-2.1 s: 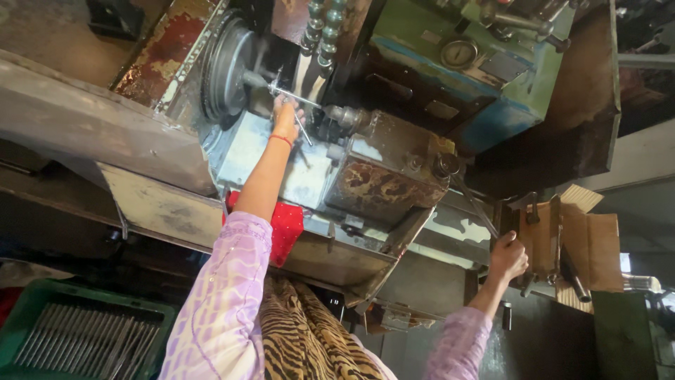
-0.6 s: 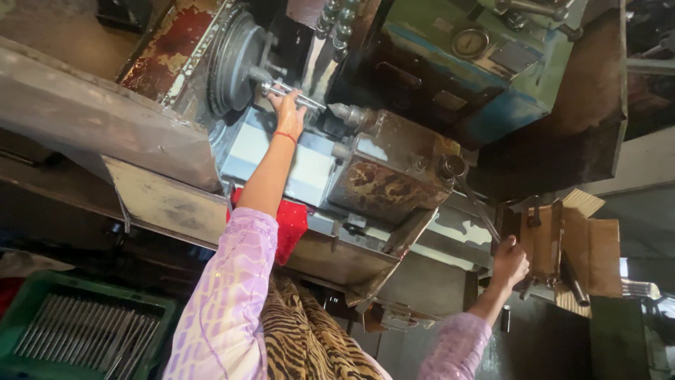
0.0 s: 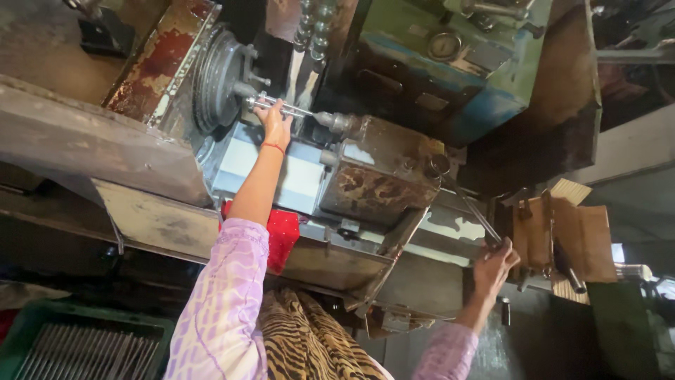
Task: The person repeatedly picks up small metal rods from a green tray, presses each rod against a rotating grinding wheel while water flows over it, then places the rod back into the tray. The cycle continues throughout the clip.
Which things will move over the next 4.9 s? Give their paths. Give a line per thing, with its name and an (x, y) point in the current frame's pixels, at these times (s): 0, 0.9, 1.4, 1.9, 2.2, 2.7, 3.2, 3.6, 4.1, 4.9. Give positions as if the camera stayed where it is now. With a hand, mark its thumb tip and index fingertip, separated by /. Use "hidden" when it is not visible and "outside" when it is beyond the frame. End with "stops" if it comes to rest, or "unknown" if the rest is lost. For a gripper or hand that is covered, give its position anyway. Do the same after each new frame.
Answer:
steel rod: (276, 110) (157, 278) (66, 377) outside outside outside outside outside outside outside
ring-shaped metal drive clamp: (254, 102) (159, 270) (62, 368) outside outside outside outside outside outside outside
ring-shaped metal drive clamp: (264, 97) (240, 122) hidden hidden hidden hidden hidden hidden hidden hidden
small metal snap gauge: (329, 236) (282, 268) (248, 289) outside outside outside outside outside outside outside
left hand: (281, 92)/(262, 87) (181, 262)/(181, 276) (38, 361)/(55, 348) outside outside outside outside outside outside outside
right hand: (494, 239)/(511, 234) (386, 268)/(388, 267) (234, 296)/(230, 289) outside outside outside outside outside outside outside

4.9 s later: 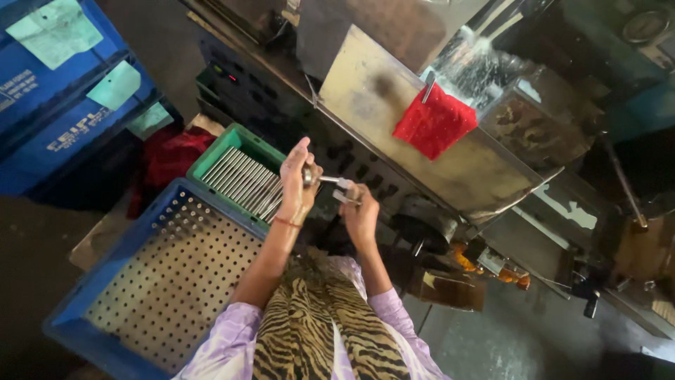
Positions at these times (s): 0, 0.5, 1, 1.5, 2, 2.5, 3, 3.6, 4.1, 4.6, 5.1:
steel rod: (324, 178) (324, 172) (332, 180) (331, 186) (329, 178) (342, 198) (269, 154) (308, 166) (275, 191) (259, 192) (275, 208)
ring-shaped metal drive clamp: (307, 175) (298, 171) (311, 173) (314, 185) (302, 181) (321, 201) (237, 148) (311, 166) (279, 190) (262, 191) (333, 151)
small metal snap gauge: (346, 192) (354, 194) (360, 189) (351, 197) (365, 201) (359, 198) (494, 176) (507, 151) stops
left hand: (303, 150)/(308, 141) (295, 144)/(300, 148) (297, 150)/(320, 149) (282, 167)/(316, 184) (267, 151)/(303, 169) (283, 177)/(320, 193) (213, 142)/(236, 144) (329, 157)/(317, 173) (296, 179)/(280, 195) (274, 173)/(272, 191) (289, 204)/(287, 204)
right hand: (346, 192)/(346, 188) (355, 189)/(353, 192) (366, 179)/(357, 190) (358, 190)/(353, 204) (372, 193)/(361, 198) (369, 189)/(365, 204) (501, 166)/(501, 164) (383, 178)/(379, 170) (311, 180)/(305, 189) (301, 182)/(288, 176) (349, 162)/(350, 158)

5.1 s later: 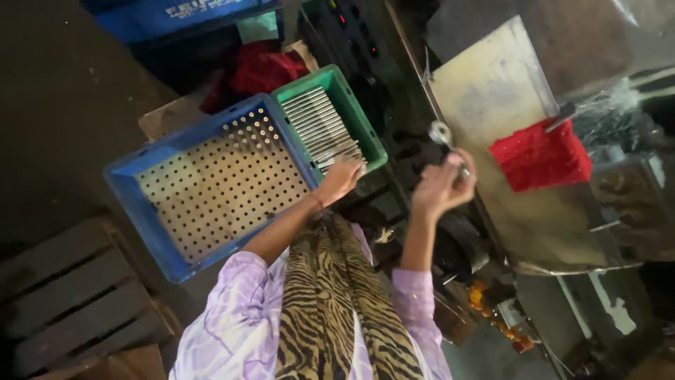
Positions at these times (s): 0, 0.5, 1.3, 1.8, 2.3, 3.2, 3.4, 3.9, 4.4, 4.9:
steel rod: (348, 165) (255, 145) hidden hidden hidden hidden hidden hidden hidden hidden
steel rod: hidden hidden (358, 155) (408, 203) (408, 191) (598, 227) (607, 169) (609, 108) (618, 81) (631, 86)
ring-shaped metal drive clamp: (444, 138) (438, 202) (407, 178) (422, 206) (454, 180) (648, 206) outside (650, 82) (648, 66) (653, 62)
ring-shaped metal drive clamp: hidden hidden hidden hidden hidden (631, 60) (631, 60) (631, 60) (619, 62) (615, 58)
left hand: (363, 167)/(361, 167) (262, 146)/(260, 138) (367, 161)/(375, 144) (425, 216)/(437, 202) (471, 190)/(463, 187) (674, 221)/(664, 215) outside outside (673, 80)/(664, 58) outside/(662, 54)
right hand: (456, 158)/(457, 154) (445, 215)/(447, 212) (426, 196)/(423, 189) (442, 210)/(431, 214) (468, 208)/(461, 209) (629, 234)/(640, 229) outside outside outside outside

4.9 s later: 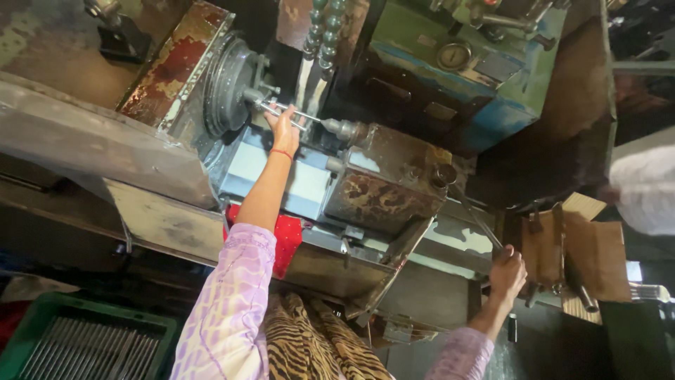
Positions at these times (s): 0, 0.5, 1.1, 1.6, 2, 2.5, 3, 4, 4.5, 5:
steel rod: (283, 117) (278, 126) (132, 316) outside outside outside hidden hidden hidden hidden
ring-shaped metal drive clamp: (273, 101) (269, 106) (264, 113) (264, 113) hidden hidden hidden hidden hidden hidden
ring-shaped metal drive clamp: (260, 106) (259, 87) (158, 294) (71, 379) outside outside (177, 374) outside outside outside
long metal tailstock lever: (480, 220) (485, 237) stops
left hand: (294, 100)/(272, 92) (278, 105)/(272, 115) (163, 307)/(144, 306) outside outside outside outside outside outside outside
right hand: (509, 243)/(508, 252) (404, 337)/(392, 337) (322, 328)/(315, 321) outside outside outside outside outside outside outside

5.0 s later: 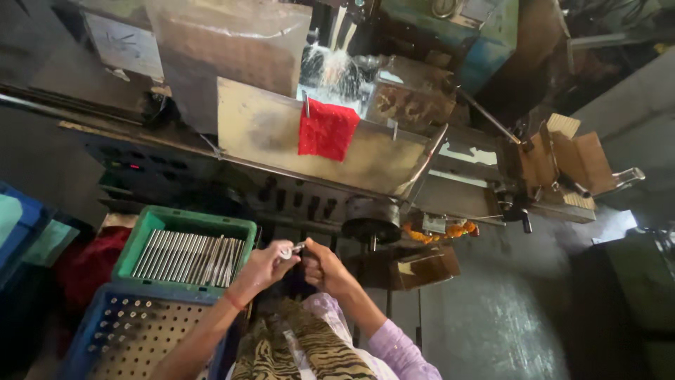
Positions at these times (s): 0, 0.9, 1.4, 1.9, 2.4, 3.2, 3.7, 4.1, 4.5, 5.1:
steel rod: (285, 254) (283, 240) (297, 253) (295, 283) (286, 252) (225, 267) (276, 187) (345, 95) (343, 73) (338, 75)
ring-shaped metal drive clamp: (290, 251) (287, 239) (301, 252) (308, 254) (290, 250) (194, 273) (261, 158) (348, 59) (333, 48) (328, 51)
left hand: (295, 257)/(288, 243) (303, 241)/(297, 239) (320, 251)/(311, 246) (320, 253)/(315, 253) (301, 244)/(301, 247) (176, 255)/(200, 265) (263, 139)/(265, 162) (356, 53)/(351, 56) (345, 32)/(333, 33) (341, 37)/(329, 38)
right hand: (312, 238)/(307, 251) (306, 251)/(313, 244) (323, 261)/(327, 257) (336, 279)/(350, 275) (305, 280)/(315, 285) (307, 259)/(321, 264) (373, 174)/(383, 181) (502, 95)/(504, 107) (507, 102)/(508, 119) (511, 104)/(510, 123)

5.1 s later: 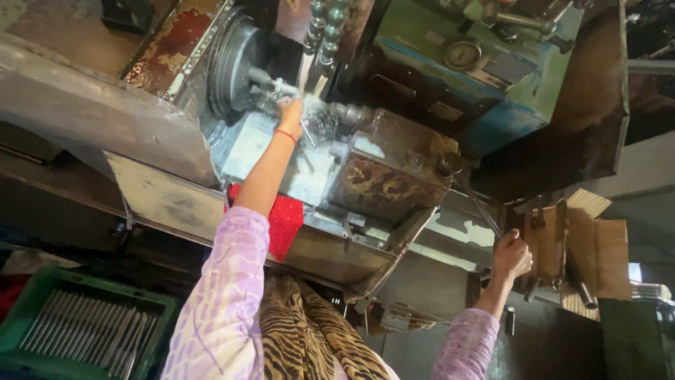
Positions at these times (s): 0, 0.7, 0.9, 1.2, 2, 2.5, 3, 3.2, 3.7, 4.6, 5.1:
steel rod: hidden (300, 94) (297, 103) (304, 103) (284, 98) (288, 95) (282, 88) (290, 106) (180, 252) outside outside
steel rod: (304, 127) (305, 123) (307, 120) (310, 108) (298, 97) (301, 93) (304, 98) (304, 98) (304, 98) hidden hidden
ring-shaped metal drive clamp: hidden (278, 80) (279, 86) (290, 83) (263, 89) (262, 89) (264, 72) (267, 62) (178, 246) outside outside
ring-shaped metal drive clamp: (287, 102) (290, 99) (291, 96) (298, 86) (276, 83) (276, 82) (265, 90) (259, 95) (241, 109) hidden hidden
small metal snap gauge: (348, 231) (348, 231) (348, 231) (348, 231) (348, 231) (348, 231) (348, 231) (348, 231) (348, 231) (125, 368) (138, 375)
long metal tailstock lever: (482, 211) (480, 212) (480, 211) (481, 210) (480, 205) (482, 215) (491, 227) stops
left hand: (304, 91)/(291, 86) (302, 85)/(291, 77) (304, 88)/(292, 81) (320, 80)/(308, 71) (296, 82)/(276, 73) (295, 77)/(275, 70) (287, 53)/(277, 53) (284, 69)/(283, 77) (202, 242)/(196, 254) outside/(59, 368) outside
right hand: (517, 222)/(511, 241) (514, 226)/(508, 242) (514, 227)/(508, 243) (520, 221)/(512, 238) (518, 223)/(513, 238) (510, 235)/(506, 247) (452, 301)/(448, 306) (395, 324)/(386, 326) (382, 273)/(392, 266) outside outside

